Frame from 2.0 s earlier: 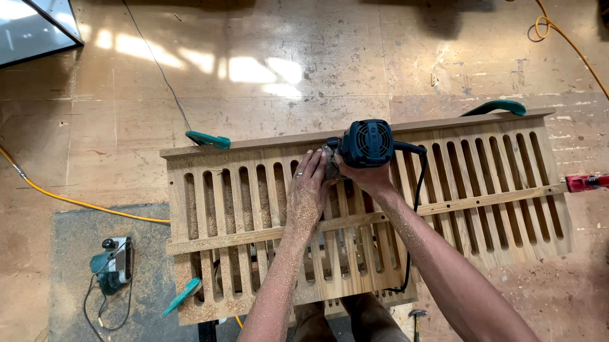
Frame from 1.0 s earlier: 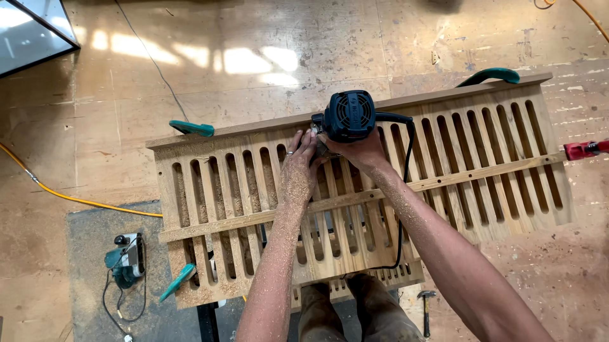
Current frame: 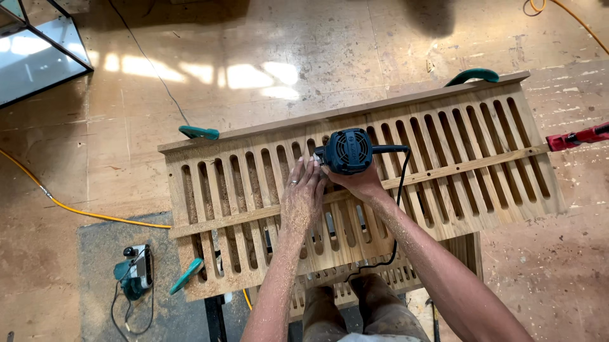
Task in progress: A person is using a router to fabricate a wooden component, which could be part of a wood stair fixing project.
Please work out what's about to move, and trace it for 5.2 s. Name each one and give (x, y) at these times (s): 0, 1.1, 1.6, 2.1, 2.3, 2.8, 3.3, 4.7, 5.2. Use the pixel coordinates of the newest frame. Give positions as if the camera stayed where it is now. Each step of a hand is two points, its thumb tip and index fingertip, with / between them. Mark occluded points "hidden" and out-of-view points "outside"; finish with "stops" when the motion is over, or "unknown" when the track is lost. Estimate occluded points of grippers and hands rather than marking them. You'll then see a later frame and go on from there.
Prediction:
blue Bosch trim router: (345, 152) (345, 136) (342, 141) (344, 149) (345, 152) (347, 158) (346, 151) (346, 170) (338, 141)
left hand: (326, 180)/(319, 165) (350, 209)/(351, 195) (339, 208)/(317, 159) (338, 205)/(320, 168) (336, 204)/(321, 172) (341, 202)/(323, 174) (340, 204)/(321, 170) (339, 205)/(313, 174) (346, 202)/(311, 156)
right hand: (321, 168)/(343, 137) (325, 156)/(337, 129) (320, 159)/(336, 131) (321, 167)/(334, 142) (323, 168)/(337, 143) (328, 176)/(335, 156) (323, 168)/(337, 145) (323, 183)/(326, 171) (308, 156)/(324, 139)

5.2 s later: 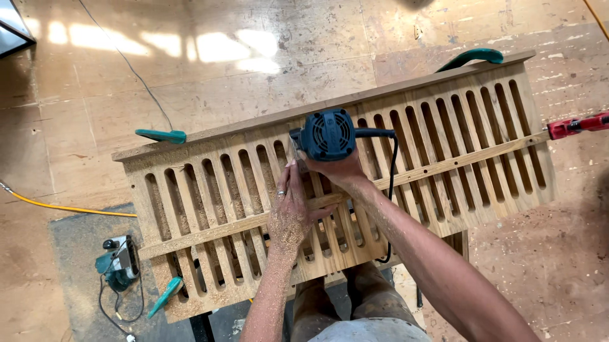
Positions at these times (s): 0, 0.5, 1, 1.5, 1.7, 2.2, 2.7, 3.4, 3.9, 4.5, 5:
blue Bosch trim router: (325, 136) (310, 124) (323, 151) (327, 161) (329, 164) (335, 165) (338, 151) (332, 113) (331, 113) (327, 151) (325, 165)
left hand: (337, 207)/(296, 159) (341, 206)/(293, 153) (341, 205)/(293, 153) (334, 184)/(277, 154) (336, 212)/(297, 158) (342, 208)/(303, 162) (338, 208)/(297, 153) (338, 195)/(281, 152) (347, 210)/(296, 150) (287, 179)/(284, 156) (286, 177)/(291, 160)
right hand: (293, 156)/(309, 132) (290, 147)/(308, 118) (305, 175)/(313, 153) (307, 184)/(317, 160) (311, 185)/(321, 159) (314, 184)/(320, 163) (309, 171)/(316, 155) (295, 134)/(321, 105) (288, 130)/(311, 101) (300, 172)/(319, 142) (304, 185)/(315, 160)

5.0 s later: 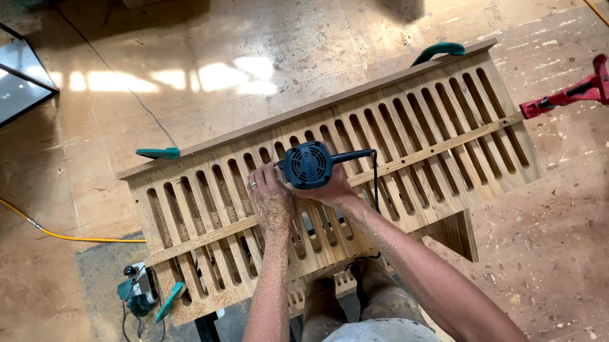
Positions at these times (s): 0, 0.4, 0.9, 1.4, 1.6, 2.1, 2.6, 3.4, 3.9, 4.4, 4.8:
blue Bosch trim router: (306, 166) (317, 166) (316, 135) (310, 121) (306, 121) (296, 134) (306, 155) (320, 160) (316, 156) (310, 131) (309, 126)
left hand: (274, 182)/(276, 165) (274, 186)/(274, 169) (274, 186)/(270, 169) (275, 186)/(269, 164) (278, 188)/(267, 153) (320, 160)/(274, 115) (324, 175)/(294, 137) (328, 182)/(296, 144) (326, 177)/(292, 142) (288, 177)/(275, 151) (294, 175)/(282, 147)
right hand: (289, 186)/(297, 162) (296, 189)/(306, 173) (288, 160)/(300, 137) (277, 146)/(288, 120) (278, 148)/(291, 120) unknown

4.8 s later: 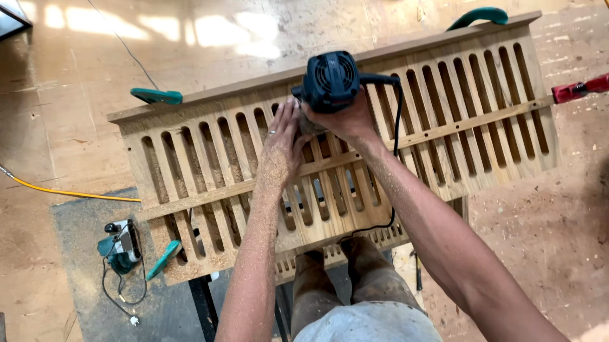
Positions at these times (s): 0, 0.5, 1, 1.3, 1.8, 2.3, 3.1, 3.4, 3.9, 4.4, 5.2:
blue Bosch trim router: (329, 85) (318, 59) (314, 51) (318, 33) (344, 44) (337, 51) (341, 56) (344, 59) (347, 72) (353, 98) (360, 108)
left hand: (309, 137)/(299, 104) (301, 128)/(296, 101) (303, 125)/(294, 100) (291, 122)/(286, 92) (305, 124)/(301, 102) (328, 129)/(318, 106) (330, 130)/(317, 108) (331, 131)/(318, 106) (339, 137)/(319, 111) (341, 143)/(318, 112) (335, 140)/(313, 110)
right hand: (295, 107)/(330, 72) (298, 80)/(314, 55) (292, 69)/(299, 59) (296, 53)/(304, 39) (324, 62)/(328, 45) (318, 71)/(320, 59) (320, 77)/(324, 62) (320, 81)/(328, 69) (319, 98)/(342, 69) (321, 126)/(343, 93) (311, 125)/(326, 99)

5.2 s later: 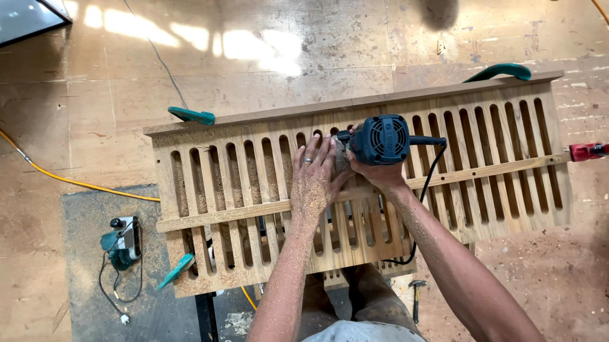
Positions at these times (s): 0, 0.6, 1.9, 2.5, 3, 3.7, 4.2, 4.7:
blue Bosch trim router: (378, 142) (372, 125) (379, 146) (387, 143) (389, 125) (372, 113) (368, 116) (375, 142)
left hand: (352, 172)/(334, 141) (347, 165)/(333, 137) (340, 166)/(338, 155) (327, 166)/(327, 152) (332, 171)/(334, 142) (331, 169)/(335, 138) (335, 176)/(337, 144) (340, 191)/(342, 165)
right hand: (329, 152)/(346, 129) (328, 139)/(342, 117) (338, 151)/(365, 127) (350, 146)/(370, 126) (343, 128)/(372, 110) (339, 122)/(369, 98) (336, 131)/(356, 109) (339, 153)/(354, 130)

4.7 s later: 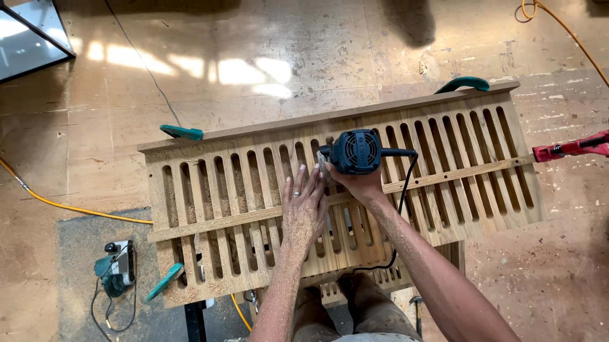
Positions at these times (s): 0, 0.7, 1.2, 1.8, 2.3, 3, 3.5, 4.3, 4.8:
blue Bosch trim router: (354, 153) (344, 134) (343, 146) (348, 160) (343, 140) (349, 163) (349, 164) (340, 138) (336, 126)
left hand: (323, 199)/(324, 175) (336, 209)/(329, 197) (343, 214)/(342, 193) (339, 206)/(325, 176) (338, 207)/(337, 189) (338, 209)/(326, 182) (339, 210)/(325, 179) (328, 177)/(307, 144) (317, 167)/(306, 133)
right hand: (320, 164)/(335, 144) (320, 149)/(336, 128) (319, 160)/(332, 139) (325, 176)/(338, 158) (318, 156)/(333, 134) (324, 176)/(343, 153) (322, 178)/(339, 158) (309, 151)/(329, 124) (311, 138)/(332, 114)

